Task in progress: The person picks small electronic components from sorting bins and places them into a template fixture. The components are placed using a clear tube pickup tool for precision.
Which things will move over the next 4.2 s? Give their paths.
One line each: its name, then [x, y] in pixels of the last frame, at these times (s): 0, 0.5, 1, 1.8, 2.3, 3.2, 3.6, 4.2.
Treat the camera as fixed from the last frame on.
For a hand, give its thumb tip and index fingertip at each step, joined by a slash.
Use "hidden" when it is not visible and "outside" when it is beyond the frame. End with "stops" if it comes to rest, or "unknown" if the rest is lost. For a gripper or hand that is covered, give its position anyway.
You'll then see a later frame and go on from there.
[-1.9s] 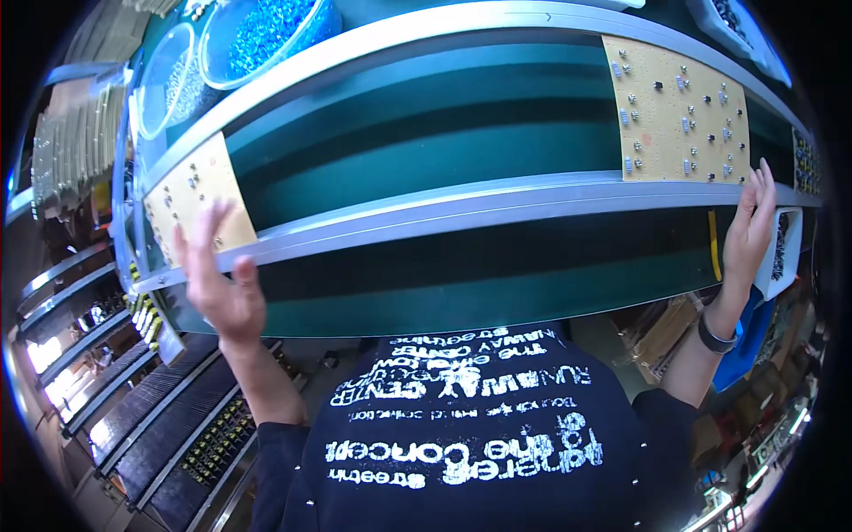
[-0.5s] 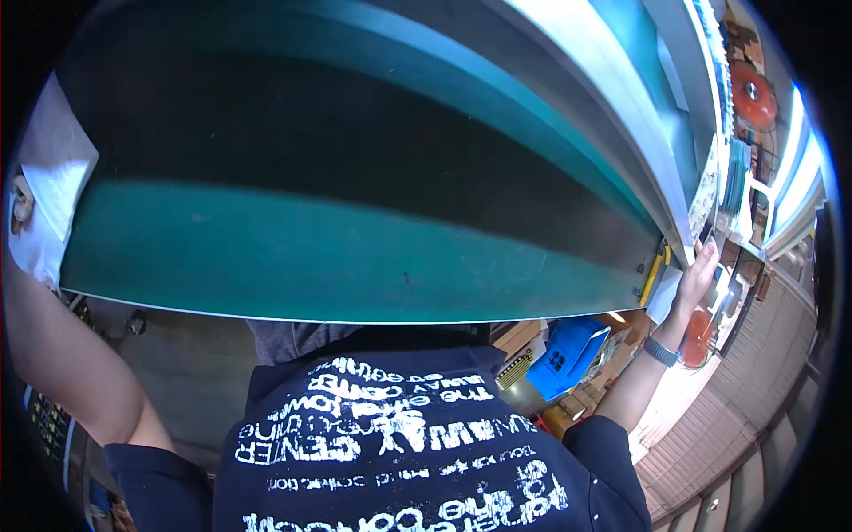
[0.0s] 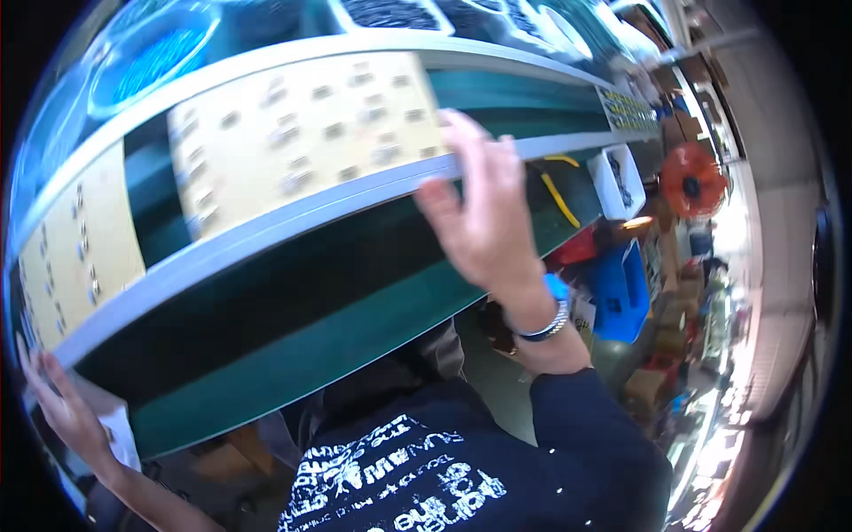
tan circuit board panel: [77, 246] [77, 246] [77, 246] [77, 246] [77, 246] [98, 248] [151, 218] [173, 206]
tan circuit board panel: [304, 133] [312, 130] [312, 130] [312, 130] [312, 130] [230, 126] [354, 85] [356, 76]
right hand: [412, 187]/[443, 124] [431, 299]/[458, 206] [508, 291]/[496, 281] [520, 226]/[504, 229] [471, 179]/[460, 177] [577, 221]/[552, 227] [546, 154]/[509, 170] [535, 133]/[510, 141]

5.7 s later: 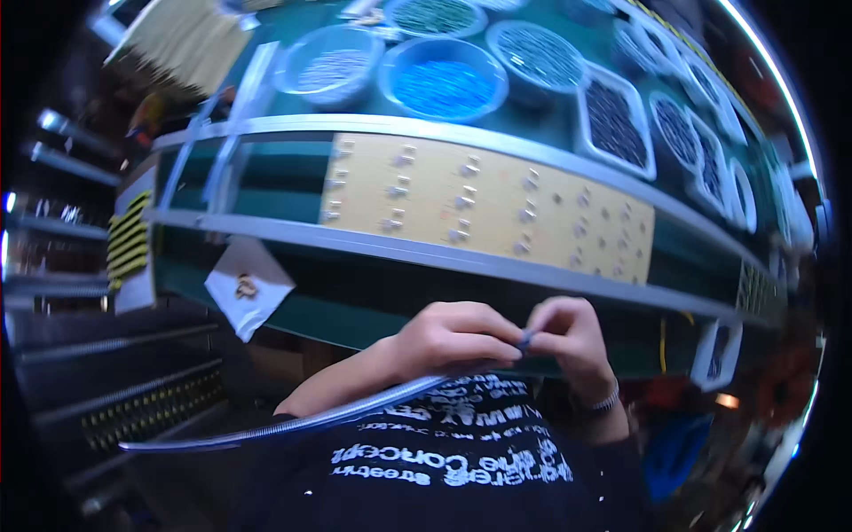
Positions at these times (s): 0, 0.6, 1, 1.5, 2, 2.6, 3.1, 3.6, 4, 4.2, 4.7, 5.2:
clear tube of small switches: [339, 412] [360, 355] [344, 411] [369, 359] [358, 351] [361, 359] [357, 356] [325, 390] [341, 363] stops
left hand: [506, 363]/[513, 359] [512, 338]/[511, 322] [507, 337]/[513, 328] [507, 328]/[504, 314] [498, 322]/[494, 304] [516, 341]/[519, 327] [501, 321]/[496, 307] [500, 319]/[504, 305] [472, 311]/[462, 297] [463, 309]/[453, 290] [459, 302]/[451, 287] [467, 301]/[459, 285]
right hand: [528, 341]/[531, 337] [631, 330]/[642, 319] [528, 314]/[524, 308] [567, 252]/[569, 240] [569, 233]/[564, 222] [537, 315]/[534, 311] [567, 263]/[563, 254] [527, 291]/[518, 292] [525, 212]/[524, 207] [530, 188]/[526, 182] stops

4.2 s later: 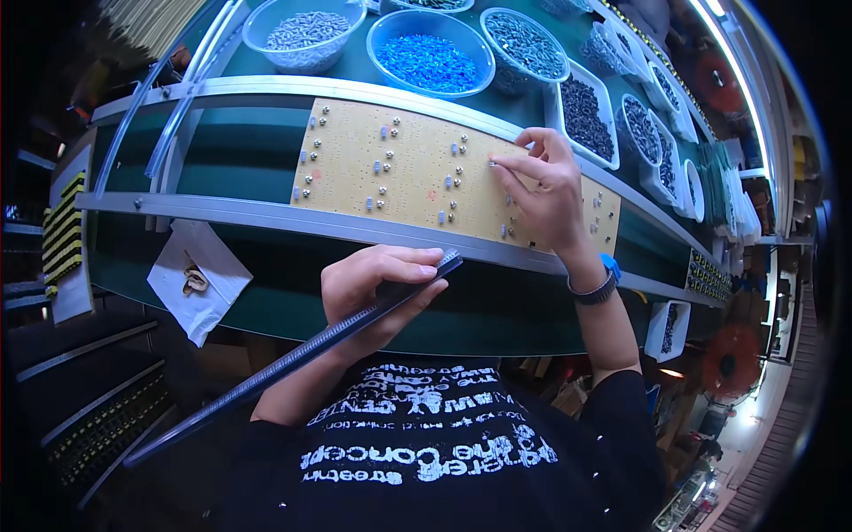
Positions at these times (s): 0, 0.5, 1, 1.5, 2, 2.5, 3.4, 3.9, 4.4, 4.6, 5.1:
clear tube of small switches: [296, 358] [290, 355] [293, 358] [285, 347] [294, 357] [286, 382] [295, 359] [277, 387] [270, 360] [260, 364] [257, 364]
left hand: [442, 293]/[434, 274] [437, 286]/[431, 271] [446, 285]/[440, 269] [454, 303]/[453, 287] [440, 284]/[434, 268] [456, 287]/[456, 270] [443, 278]/[436, 265] [455, 285]/[455, 271] [415, 277]/[404, 265] [402, 275]/[388, 262] [397, 275]/[384, 259]
right hand: [500, 169]/[497, 162] [501, 172]/[500, 167] [504, 170]/[497, 163] [477, 271]/[471, 270] [500, 200]/[498, 195] [483, 253]/[478, 253] [493, 231]/[490, 226] [481, 261]/[476, 260] [457, 170]/[448, 161] [456, 152]/[448, 142] [450, 167]/[441, 159]

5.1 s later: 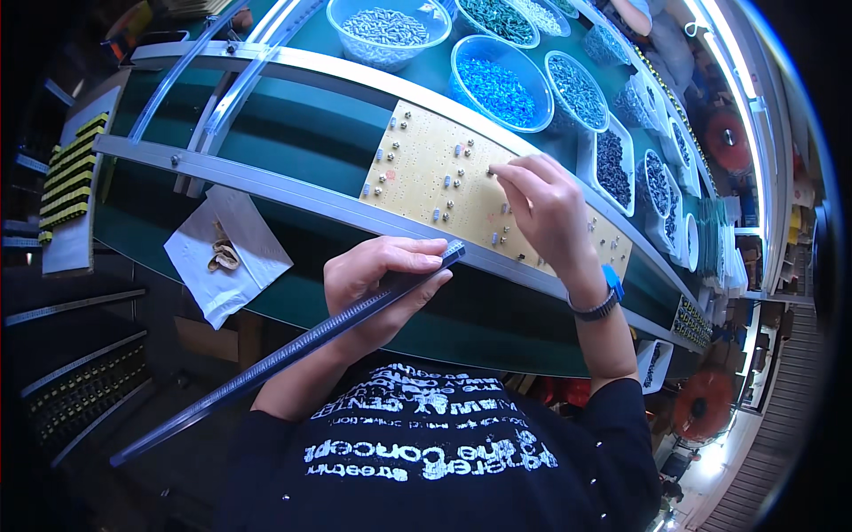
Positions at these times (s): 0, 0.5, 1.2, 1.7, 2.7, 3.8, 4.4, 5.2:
clear tube of small switches: [290, 351] [298, 341] [295, 352] [291, 360] [277, 371] [269, 361] [254, 365] [252, 354]
small black tactile switch: hidden hidden hidden hidden hidden [450, 175] [439, 144] [433, 144]
left hand: [443, 282]/[440, 267] [460, 296]/[463, 280] [443, 280]/[441, 264] [466, 299]/[466, 286] [444, 275]/[439, 259] [431, 272]/[422, 257] [416, 265]/[404, 251] [410, 261]/[402, 248]
right hand: [498, 191]/[491, 182] [482, 268]/[479, 268] [494, 209]/[489, 197] [489, 278]/[478, 263] [480, 250]/[482, 247] [460, 188]/[462, 181] [452, 151]/[447, 142] [444, 185]/[443, 182]

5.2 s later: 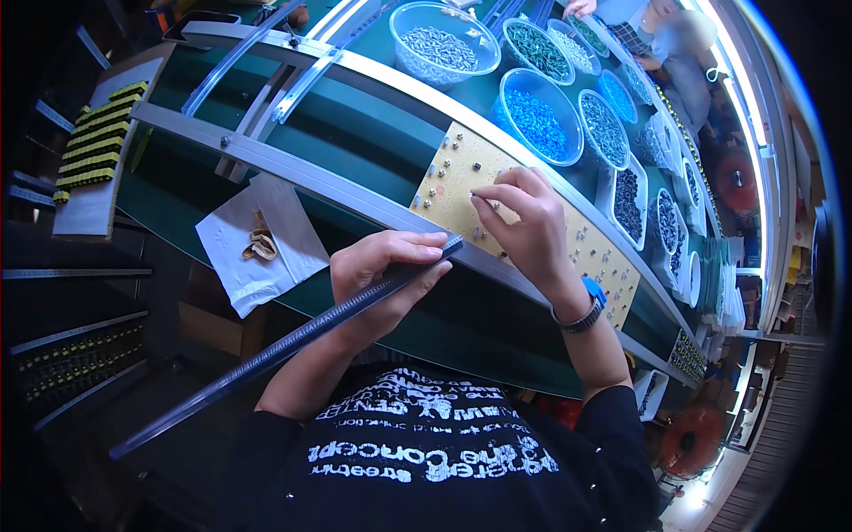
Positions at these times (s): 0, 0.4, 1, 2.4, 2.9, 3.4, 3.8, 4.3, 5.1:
clear tube of small switches: [288, 344] [287, 349] [287, 356] [584, 69] [447, 6] [359, 28] [359, 28] [359, 28] hidden
clear tube of black chips: hidden hidden hidden hidden [285, 29] [248, 78] [562, 341] [294, 341] [316, 369]
right hand: [476, 205]/[476, 202] [474, 200]/[472, 193] [466, 266]/[462, 261] [625, 389]/[656, 405] [433, 88]/[425, 68] [312, 233]/[269, 187] [612, 390]/[643, 352] [543, 333]/[571, 304] [531, 346]/[547, 337]

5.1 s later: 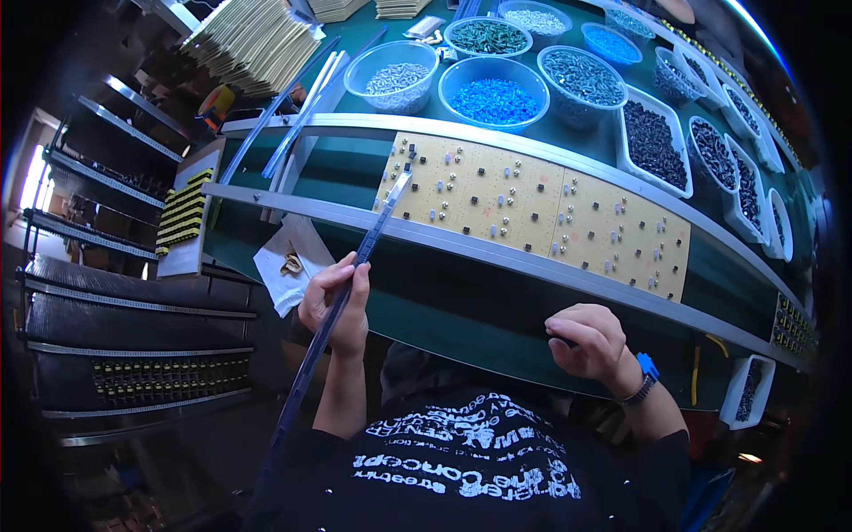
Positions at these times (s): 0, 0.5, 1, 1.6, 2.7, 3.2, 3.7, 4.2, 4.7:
clear tube of black chips: [317, 348] [320, 352] [343, 331] [359, 336] [314, 343] [316, 339] [318, 339] [379, 350] [390, 352]
left hand: [361, 266]/[350, 269] [361, 275]/[348, 280] [419, 233]/[407, 232] [411, 269]/[397, 271] [342, 302]/[325, 305] [348, 296]/[331, 298] [356, 297]/[336, 299] [457, 278]/[443, 276] [451, 294]/[438, 293]
right hand: [547, 335]/[552, 318] [550, 331]/[548, 323] [553, 328]/[549, 323] [554, 323]/[549, 320] [424, 184]/[437, 178] [420, 178]/[438, 171] [518, 171]/[526, 168] [571, 191]/[577, 183] [601, 258]/[605, 257]

